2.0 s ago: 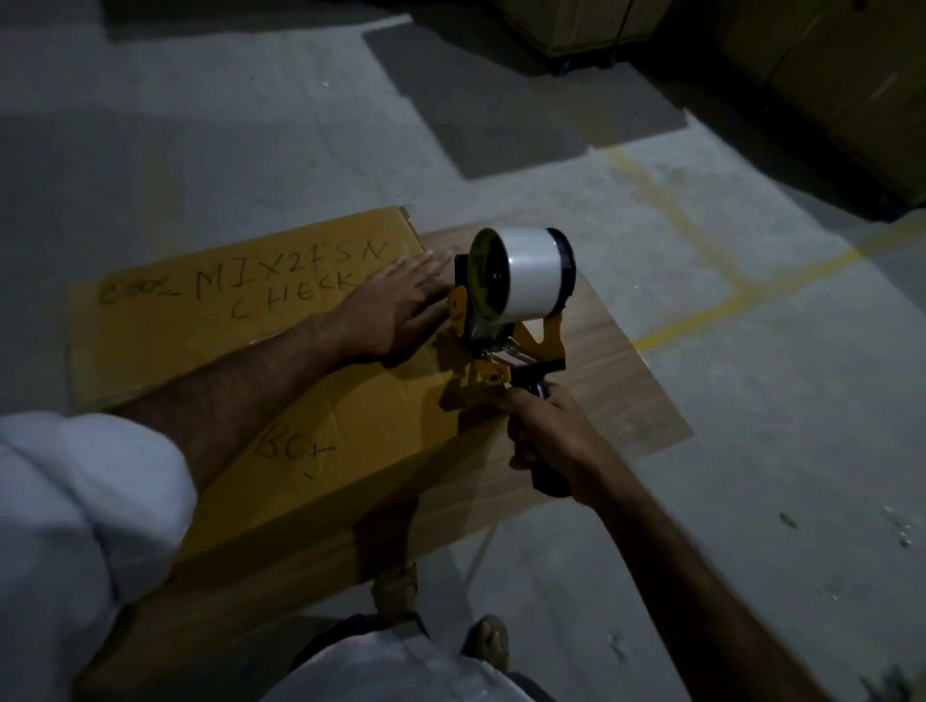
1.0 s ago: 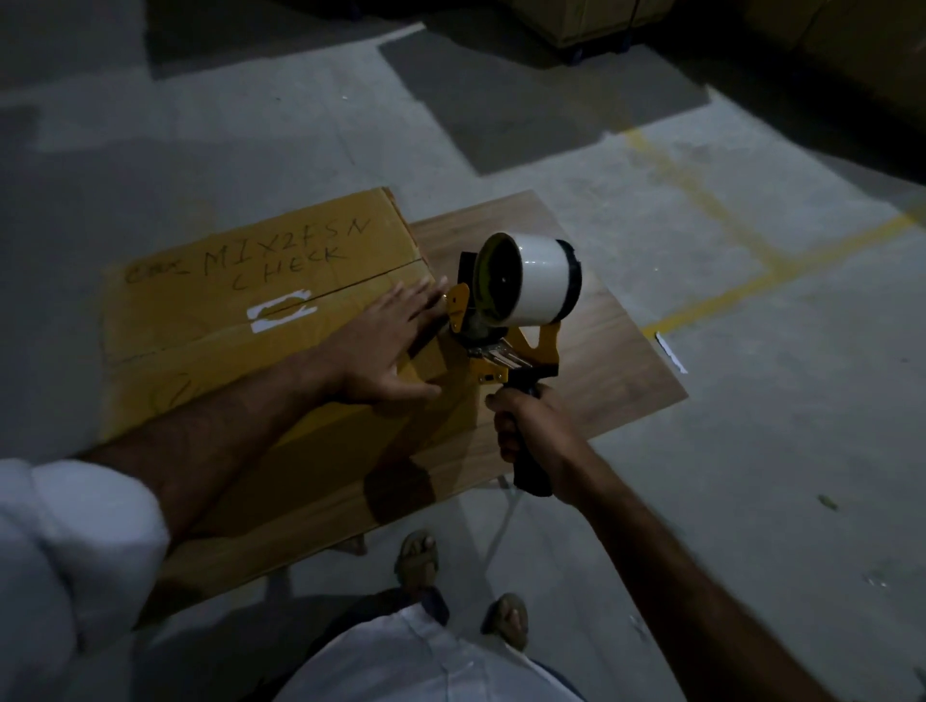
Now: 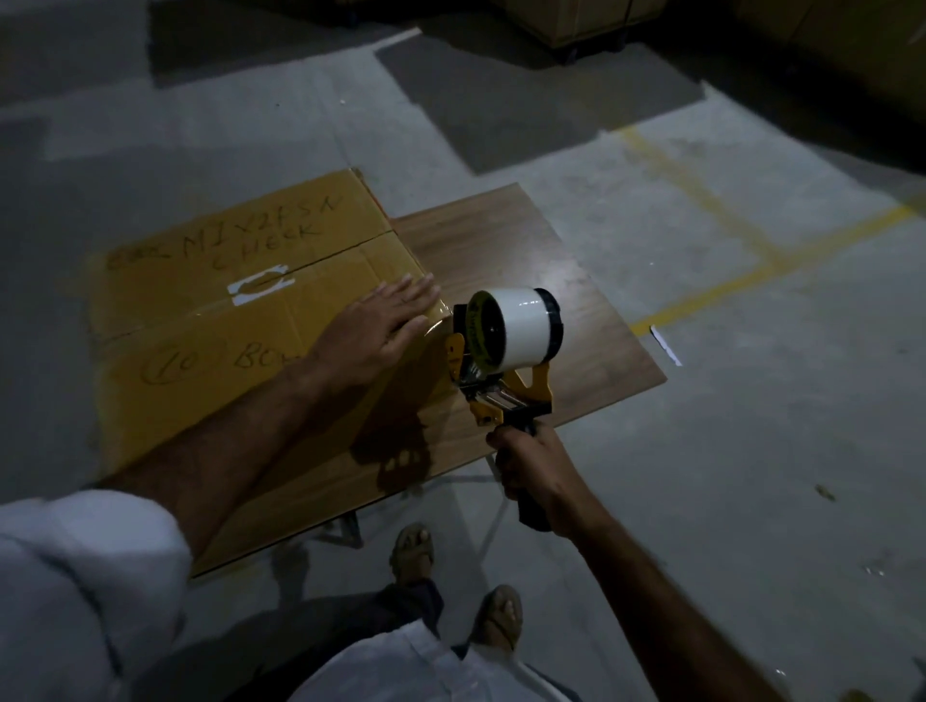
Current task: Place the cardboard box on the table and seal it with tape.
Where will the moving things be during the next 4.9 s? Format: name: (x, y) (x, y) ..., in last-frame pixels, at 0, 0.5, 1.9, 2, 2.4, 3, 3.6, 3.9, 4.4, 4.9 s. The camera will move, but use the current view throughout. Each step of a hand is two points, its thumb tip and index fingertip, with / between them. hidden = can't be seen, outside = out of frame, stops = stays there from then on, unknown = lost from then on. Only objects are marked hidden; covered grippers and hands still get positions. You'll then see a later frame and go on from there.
brown cardboard box with handwriting: (266, 316) (271, 313) (244, 272) (243, 273) (239, 273) (242, 272) (239, 271) (243, 270) (225, 267) (219, 269)
yellow and black tape dispenser: (509, 385) (549, 395) (534, 341) stops
left hand: (422, 315)/(436, 283) (418, 360)/(425, 276) (373, 359)/(369, 306) (369, 369)/(369, 307) (372, 353)/(364, 309) (361, 374)/(366, 313) (376, 359)/(370, 293) (368, 377)/(373, 298) (270, 399)/(303, 335) (301, 405)/(274, 356)
right hand: (491, 441)/(504, 443) (528, 430)/(535, 448) (385, 357)/(392, 311) (383, 362)/(391, 312) (382, 351)/(390, 310) (392, 358)/(387, 306) (386, 350)/(386, 304) (390, 369)/(386, 306) (320, 420)/(312, 354) (311, 416)/(289, 348)

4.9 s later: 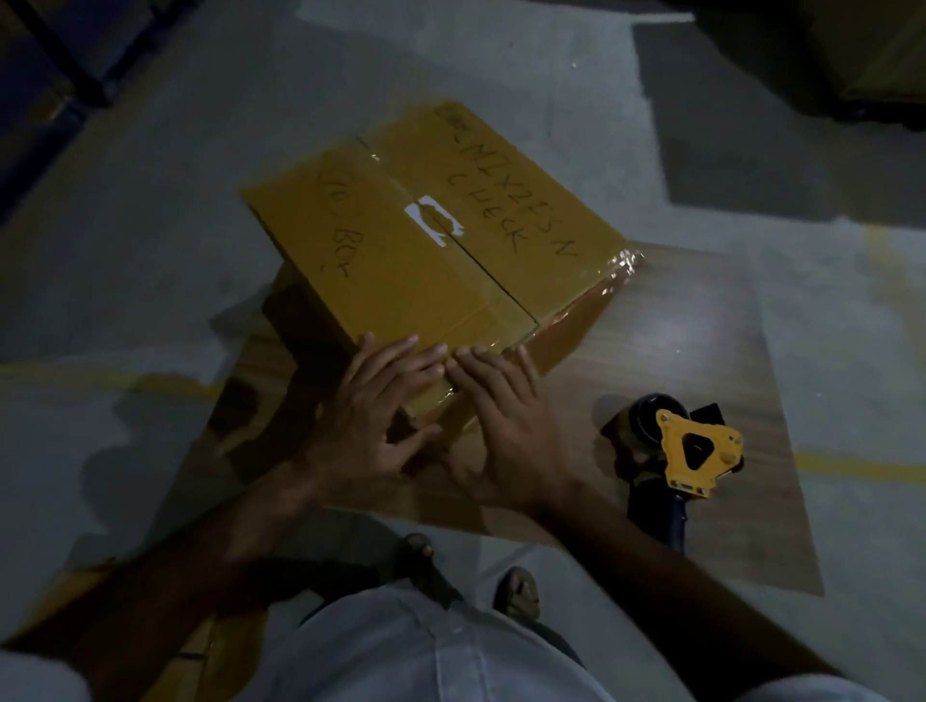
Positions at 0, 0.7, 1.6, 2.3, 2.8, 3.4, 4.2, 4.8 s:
brown cardboard box with handwriting: (435, 249) (468, 259) (474, 261) (489, 264) (497, 264) (504, 263) (492, 266) (471, 258)
left hand: (440, 426)/(441, 364) (425, 378)/(433, 345) (493, 381)/(469, 353) (539, 386)/(518, 347) (563, 389)/(546, 348) (598, 382)/(583, 348) (519, 375)/(516, 345) (419, 365)/(425, 328)
right hand: (444, 443)/(459, 363) (476, 360)/(483, 342) (510, 368)/(533, 350) (552, 380)/(571, 347) (587, 379)/(609, 346) (611, 380)/(621, 343) (572, 368)/(569, 345) (473, 366)/(475, 335)

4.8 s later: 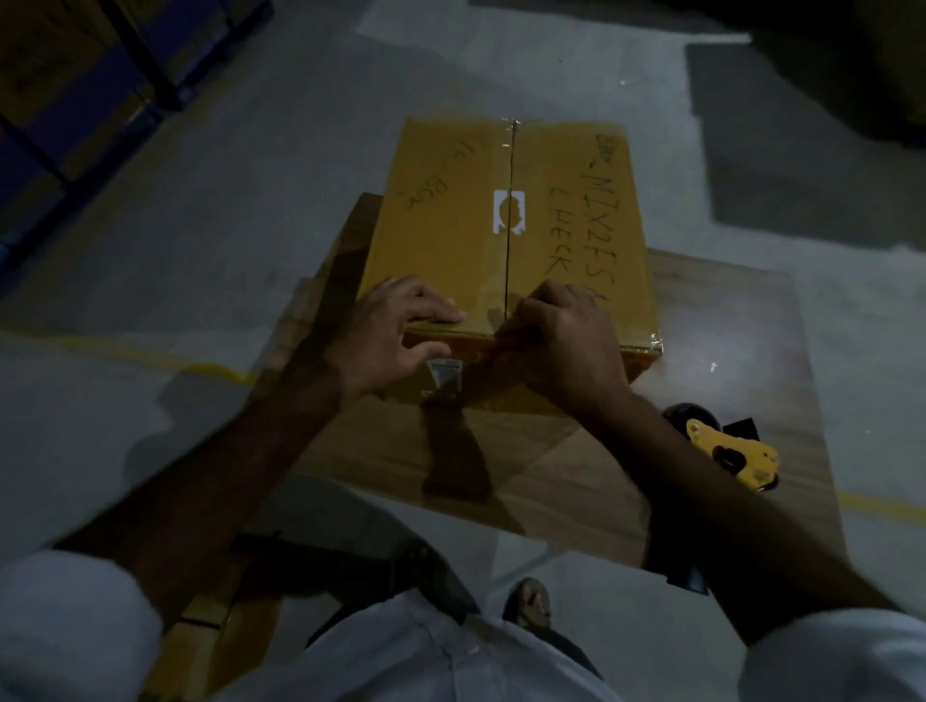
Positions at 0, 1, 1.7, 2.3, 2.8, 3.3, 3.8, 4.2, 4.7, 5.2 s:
brown cardboard box with handwriting: (508, 249) (480, 241) (480, 240) (499, 237) (470, 231) (474, 242) (492, 243) (492, 245) (477, 240) (462, 237)
left hand: (450, 349)/(459, 314) (341, 326)/(352, 294) (376, 333)/(360, 301) (494, 348)/(488, 310) (453, 346)/(473, 332) (474, 386)/(474, 354) (499, 387)/(474, 350) (468, 376)/(473, 335) (464, 370)/(480, 323) (454, 378)/(486, 313)
right hand: (503, 354)/(507, 324) (362, 323)/(392, 309) (386, 335)/(396, 298) (536, 345)/(600, 298) (507, 380)/(512, 346) (503, 384)/(512, 352) (517, 369)/(515, 338) (485, 388)/(513, 353) (472, 373)/(505, 349) (469, 384)/(504, 345)

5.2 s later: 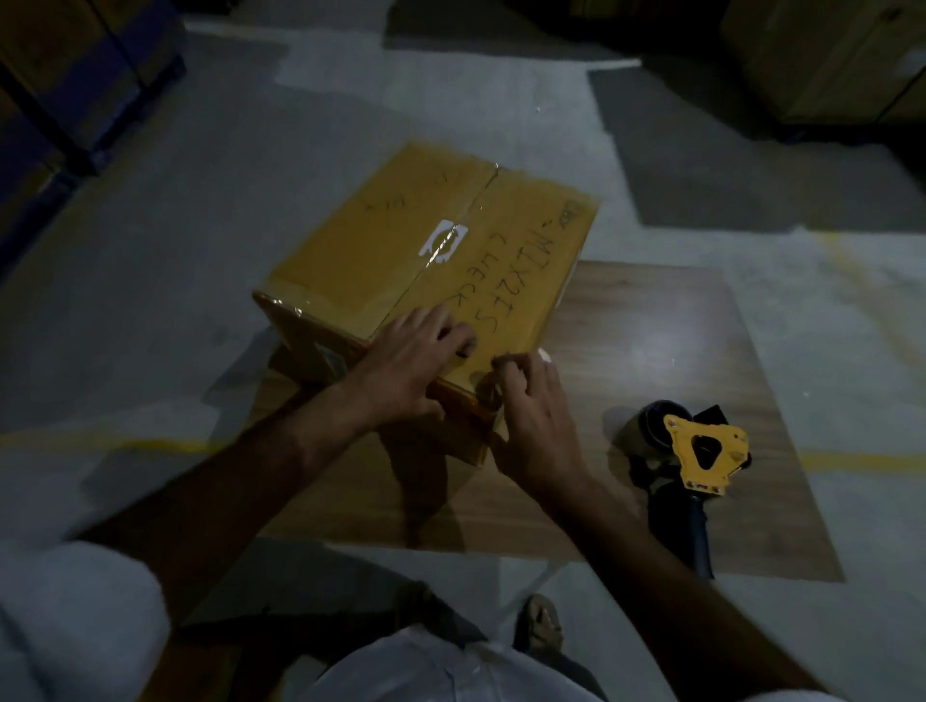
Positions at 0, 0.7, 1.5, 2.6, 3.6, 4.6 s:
brown cardboard box with handwriting: (437, 279) (450, 276) (492, 296) (491, 297) (409, 347) (446, 376)
yellow and black tape dispenser: (694, 462) (694, 462) (694, 462) (694, 462) (694, 462) (727, 418)
left hand: (447, 415)/(470, 348) (387, 303)/(356, 271) (467, 348)/(471, 284) (569, 442)/(582, 346) (611, 414)/(581, 349) (629, 336)/(605, 291)
right hand: (468, 420)/(492, 376) (531, 378)/(545, 337) (540, 418)/(554, 341) (605, 323)/(593, 305) (582, 301)/(594, 275) (694, 446)/(692, 450)

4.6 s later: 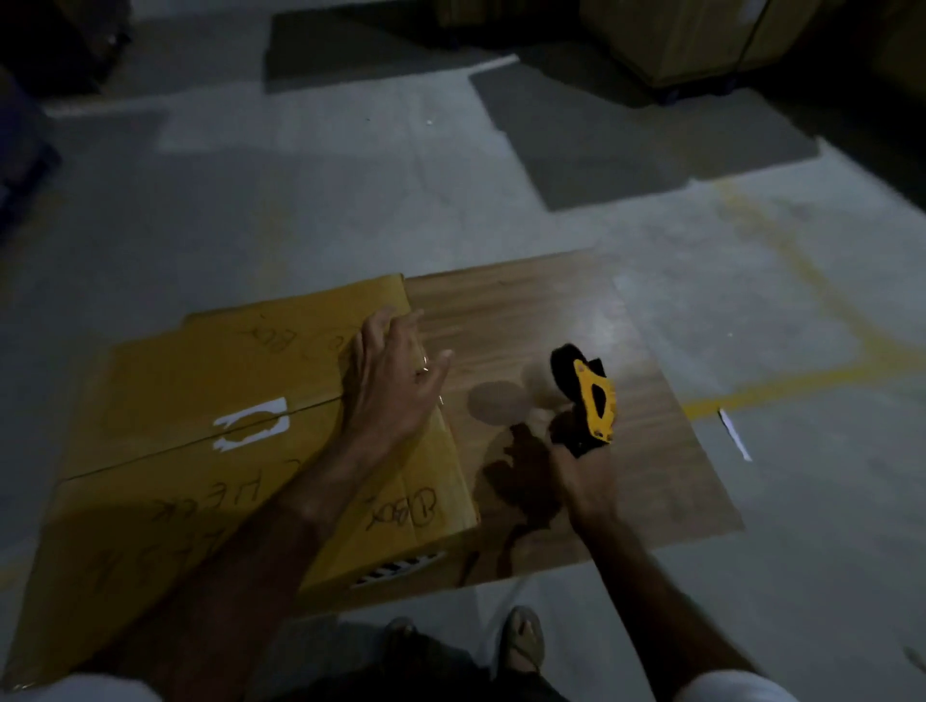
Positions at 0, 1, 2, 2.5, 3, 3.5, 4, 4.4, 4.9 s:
brown cardboard box with handwriting: (258, 449) (270, 442) (269, 440) (267, 441) (258, 445) (235, 449) (234, 456) (237, 478) (246, 501)
yellow and black tape dispenser: (584, 405) (414, 224) (416, 265) (437, 313) (450, 361) (478, 410) (481, 436) (493, 479) (544, 572)
left hand: (450, 356)/(421, 315) (382, 280)/(373, 238) (384, 283)/(398, 287) (377, 282)/(394, 274) (398, 331)/(413, 289) (406, 467)/(435, 353) (406, 466)/(430, 340) (434, 568)/(447, 418) (444, 545)/(468, 448)
right hand: (556, 442)/(558, 445) (405, 265)/(405, 273) (409, 302)/(406, 321) (423, 358)/(418, 377) (432, 407)/(424, 431) (449, 453)/(441, 485) (466, 488)/(460, 515) (479, 533)/(481, 564) (530, 644)/(547, 682)

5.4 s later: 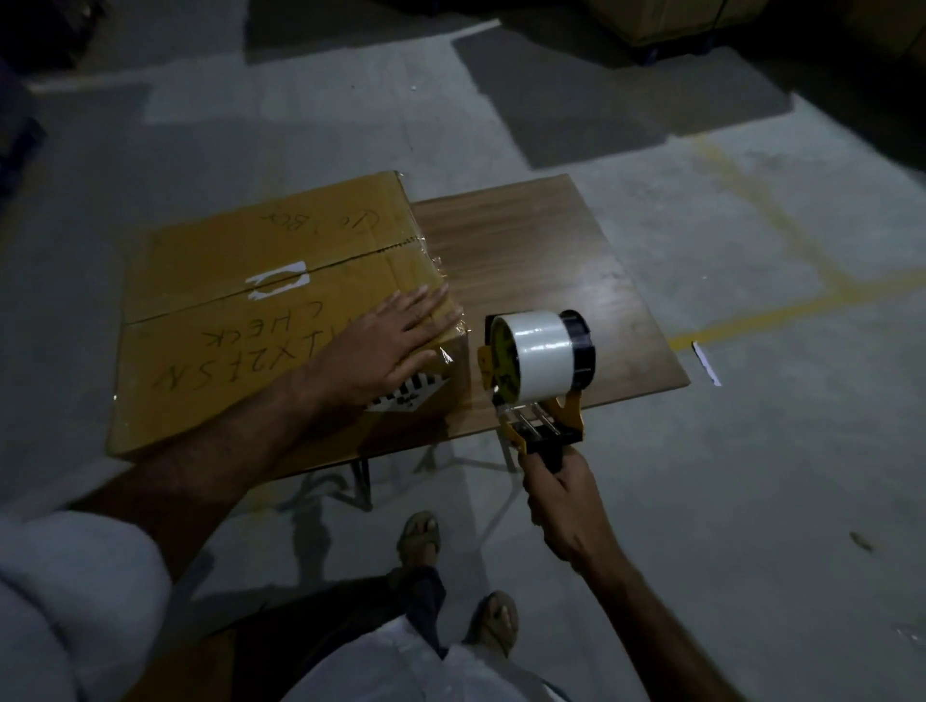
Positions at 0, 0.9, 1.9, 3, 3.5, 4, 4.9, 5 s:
yellow and black tape dispenser: (534, 411) (535, 453) (539, 416) (543, 375) (556, 368) (552, 379) (549, 385) (557, 388)
left hand: (434, 351)/(455, 304) (436, 356)/(455, 306) (433, 371)/(459, 355) (450, 367)/(463, 360) (449, 372)/(456, 331) (479, 398)/(492, 364) (454, 387)/(434, 336) (464, 381)/(460, 328)
right hand: (522, 456)/(534, 482) (515, 491)/(524, 512) (514, 463)/(516, 468) (506, 419)/(517, 442) (516, 422)/(530, 442) (512, 434)/(527, 452) (511, 439)/(527, 460) (515, 437)/(526, 463)

